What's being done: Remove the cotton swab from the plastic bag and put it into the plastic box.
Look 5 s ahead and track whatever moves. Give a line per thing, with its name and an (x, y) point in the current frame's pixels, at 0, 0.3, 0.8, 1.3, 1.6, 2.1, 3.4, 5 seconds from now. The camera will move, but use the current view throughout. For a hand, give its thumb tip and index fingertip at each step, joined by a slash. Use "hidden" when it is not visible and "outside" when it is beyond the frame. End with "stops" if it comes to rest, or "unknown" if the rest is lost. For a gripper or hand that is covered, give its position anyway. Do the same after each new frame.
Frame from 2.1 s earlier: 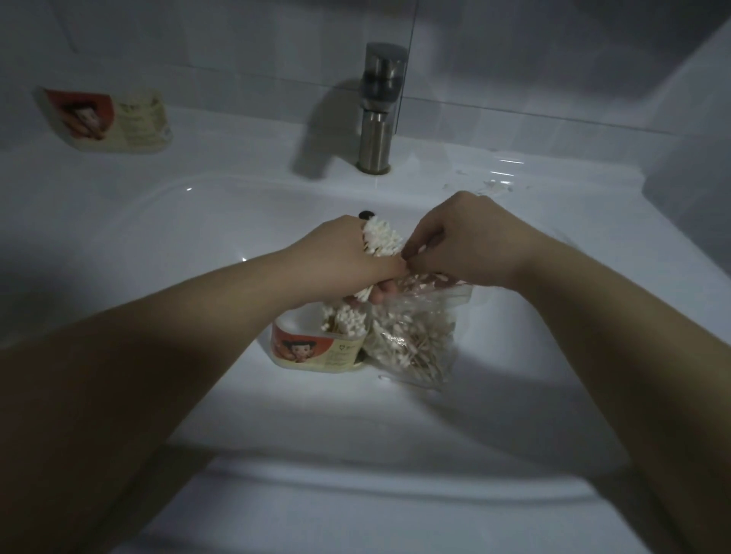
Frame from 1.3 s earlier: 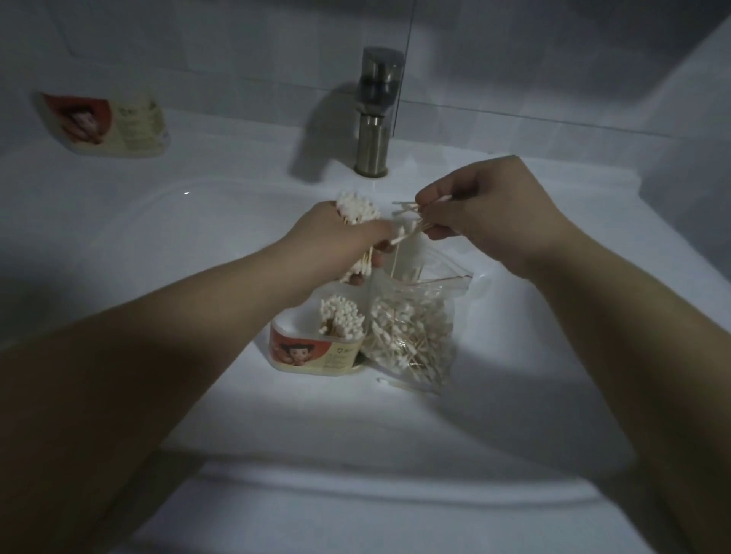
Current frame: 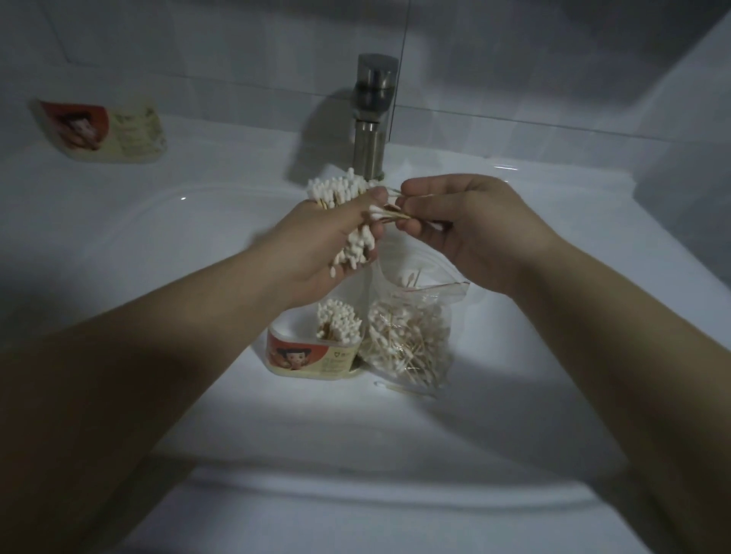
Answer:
thick bundle of cotton swabs: (346, 217) (335, 214) (321, 203) (347, 218) (335, 207) (329, 208) (330, 210) (357, 232)
left hand: (386, 196)/(387, 202) (366, 194)/(374, 202) (347, 180)/(346, 182) (393, 209)/(390, 210) (375, 195)/(372, 193) (359, 179)/(364, 191) (360, 184)/(361, 183) (399, 237)/(411, 227)
right hand: (407, 211)/(404, 197) (405, 222)/(402, 213) (416, 218)/(416, 207) (408, 202)/(408, 191) (404, 216)/(403, 206) (401, 217)/(402, 207) (401, 219)/(399, 218) (346, 272)/(366, 175)

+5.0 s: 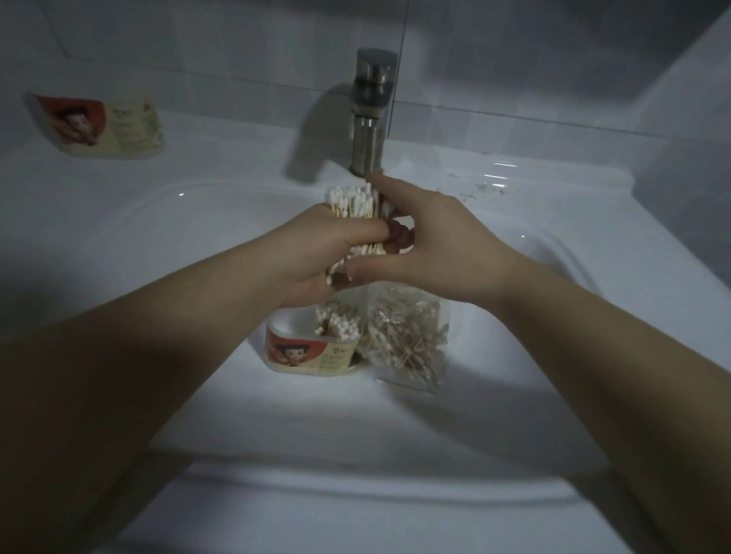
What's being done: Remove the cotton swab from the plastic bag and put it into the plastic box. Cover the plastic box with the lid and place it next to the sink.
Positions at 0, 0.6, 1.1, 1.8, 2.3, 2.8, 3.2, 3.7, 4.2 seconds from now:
thick bundle of cotton swabs: (355, 228) (385, 247) (385, 258) (383, 229) (351, 238) (336, 226) (310, 286) (307, 306) (311, 307)
left hand: (397, 233)/(410, 224) (411, 293)/(398, 221) (417, 299)/(366, 263) (349, 156)/(381, 180) (306, 152)/(360, 175) (319, 165)/(338, 193) (264, 280)/(269, 289) (271, 300)/(294, 286) (274, 297)/(276, 246)
right hand: (344, 269)/(365, 171) (361, 202)/(373, 224) (361, 199)/(381, 246) (400, 175)/(403, 212) (367, 186)/(355, 217) (344, 171)/(351, 205) (304, 244)/(321, 269) (306, 260)/(321, 282) (324, 253)/(334, 282)

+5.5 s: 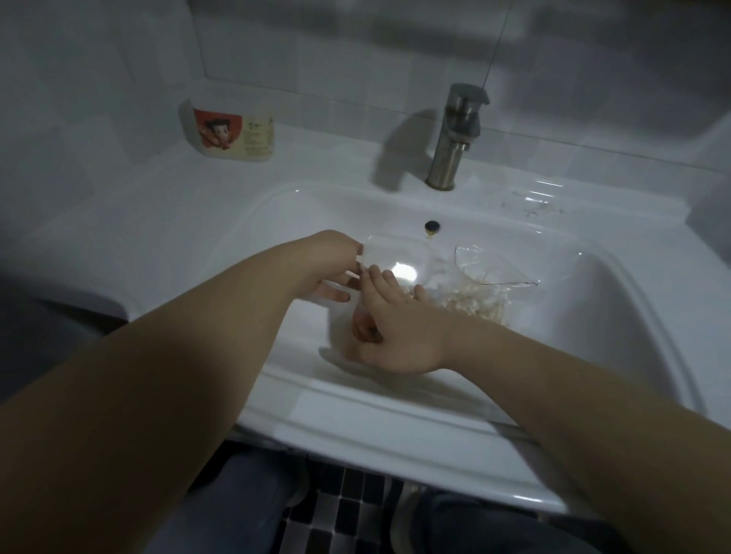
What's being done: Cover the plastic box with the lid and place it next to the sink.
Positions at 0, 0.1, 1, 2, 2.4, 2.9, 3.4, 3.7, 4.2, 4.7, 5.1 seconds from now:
clear plastic box with red and yellow label: (383, 314) (384, 305) (395, 319) (389, 308) (382, 293) (318, 188) (219, 153) (206, 148) (207, 156) stops
clear plastic box with red and yellow label: (234, 128) (234, 128) (234, 128) (234, 128) (234, 128) (234, 128) (234, 128) (234, 128) (234, 128) (250, 109) (316, 65)
left hand: (355, 257)/(372, 253) (358, 257)/(376, 255) (383, 290)/(381, 277) (376, 296)/(379, 273) (374, 308)/(377, 248) (290, 199)/(300, 164) (188, 168)/(188, 127) (160, 159)/(189, 129) (157, 48)/(175, 79) (194, 32)/(203, 80) (280, 40)/outside
right hand: (342, 347)/(363, 269) (353, 319)/(364, 269) (456, 308)/(432, 304) (414, 312)/(405, 278) (379, 315)/(392, 243) (316, 188)/(346, 139) (209, 158)/(230, 118) (193, 152)/(216, 115) (253, 90)/(274, 82) (265, 98)/(281, 83) (330, 27)/(357, 15)

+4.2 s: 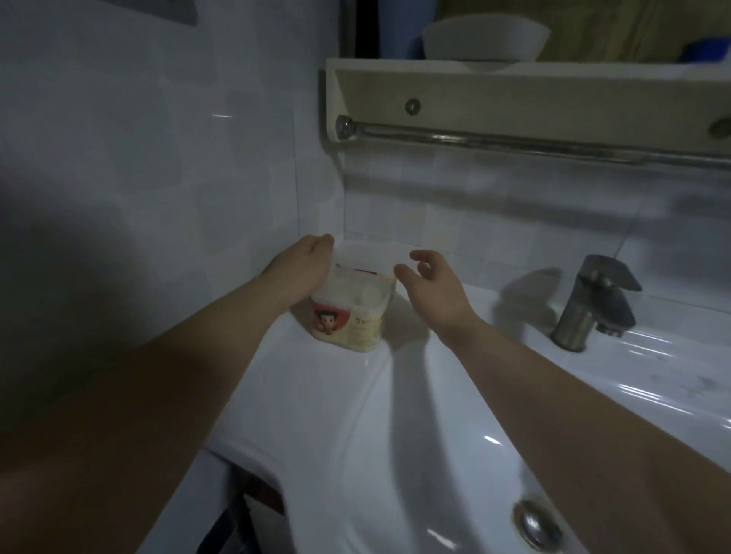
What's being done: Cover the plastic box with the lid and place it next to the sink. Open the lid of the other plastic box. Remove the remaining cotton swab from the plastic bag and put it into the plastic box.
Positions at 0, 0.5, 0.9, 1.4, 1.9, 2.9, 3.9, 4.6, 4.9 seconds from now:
clear plastic box with red and yellow label: (365, 258) (377, 259) (450, 240) (539, 346) (586, 436) (524, 446) (539, 508) (546, 529) (546, 529)
clear plastic bag of cotton swabs: (620, 538) (620, 538) (620, 538) (620, 538) (620, 538) (620, 538) (620, 538) (638, 544) (639, 543)
left hand: (328, 234)/(331, 248) (355, 219)/(350, 246) (436, 242)/(430, 207) (575, 377)/(558, 344) (628, 499)/(587, 390) (546, 501)/(519, 404) (587, 449)/(533, 402) (627, 463)/(644, 456) (612, 467)/(634, 458)
right hand: (396, 263)/(410, 250) (402, 266)/(413, 247) (482, 233)/(503, 218) (610, 327)/(609, 302) (689, 385)/(636, 390) (619, 423)/(604, 432) (629, 505)/(605, 496) (657, 485)/(635, 475) (673, 480)/(654, 466)

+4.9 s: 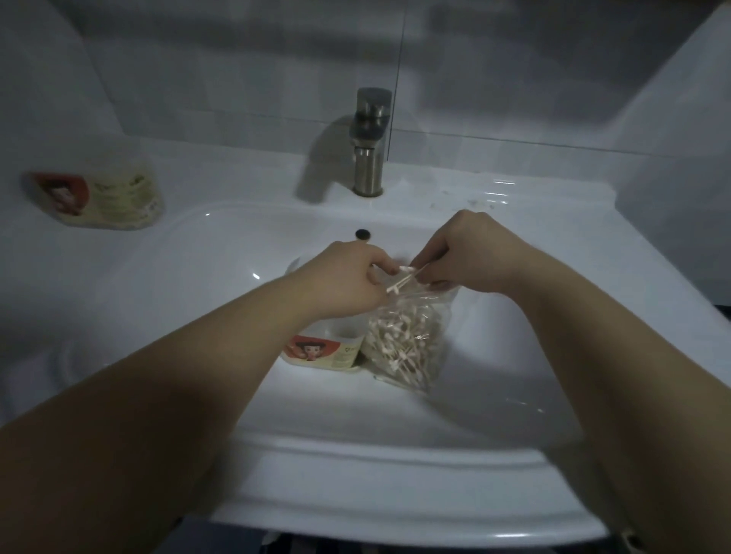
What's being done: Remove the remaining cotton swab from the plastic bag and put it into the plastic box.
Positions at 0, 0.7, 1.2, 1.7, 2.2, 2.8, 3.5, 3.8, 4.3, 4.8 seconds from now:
small bunch of cotton swabs: (403, 279) (401, 268) (398, 260) (405, 264) (377, 234) (361, 233) (381, 245) (375, 241) (387, 257) (384, 252)
left hand: (379, 277)/(401, 268) (406, 267)/(404, 281) (402, 260)/(405, 280) (400, 263)/(399, 283) (386, 216)/(397, 232) (359, 209)/(379, 224) (383, 231)/(397, 250) (376, 223)/(392, 240) (392, 233)/(406, 257) (382, 223)/(405, 245)
right hand: (424, 276)/(411, 269) (413, 276)/(404, 270) (414, 262)/(401, 257) (421, 267)/(416, 269) (404, 243)/(407, 251) (393, 280)/(398, 277) (409, 276)/(410, 288) (414, 236)/(421, 252) (405, 232)/(410, 245) (431, 208)/(428, 217)

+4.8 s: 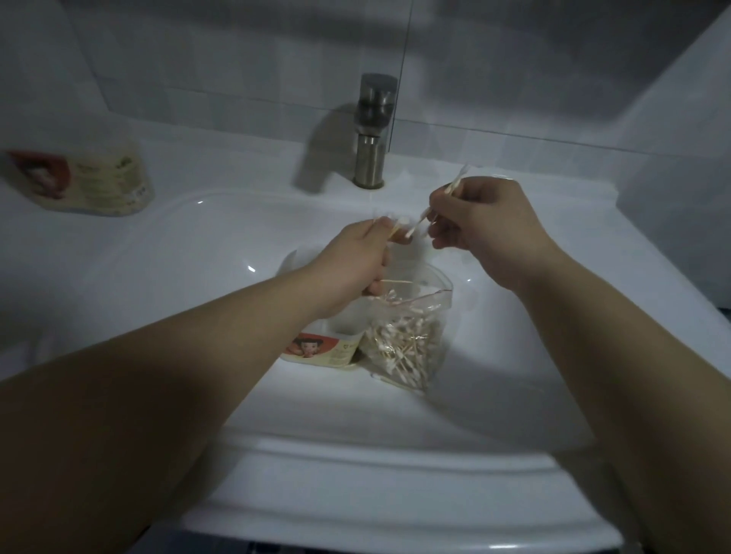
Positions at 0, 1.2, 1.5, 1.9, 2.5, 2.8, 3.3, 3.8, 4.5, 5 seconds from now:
small bunch of cotton swabs: (386, 246) (393, 248) (378, 231) (365, 215) (364, 224) (366, 229) (377, 246) (369, 246) (355, 245) (362, 240)
left hand: (384, 216)/(407, 239) (403, 236)/(408, 257) (391, 209)/(397, 233) (374, 187)/(372, 217) (373, 202)/(385, 228) (375, 201)/(390, 221) (394, 230)/(408, 241) (391, 231)/(401, 240) (375, 218)/(386, 233) (374, 204)/(389, 228)
right hand: (436, 201)/(432, 210) (414, 217)/(409, 225) (417, 200)/(401, 207) (388, 254)/(387, 266) (385, 247)/(396, 239) (379, 258)/(394, 247) (369, 293)/(374, 196) (364, 291)/(363, 206) (403, 277)/(391, 274) (404, 312)/(393, 317)

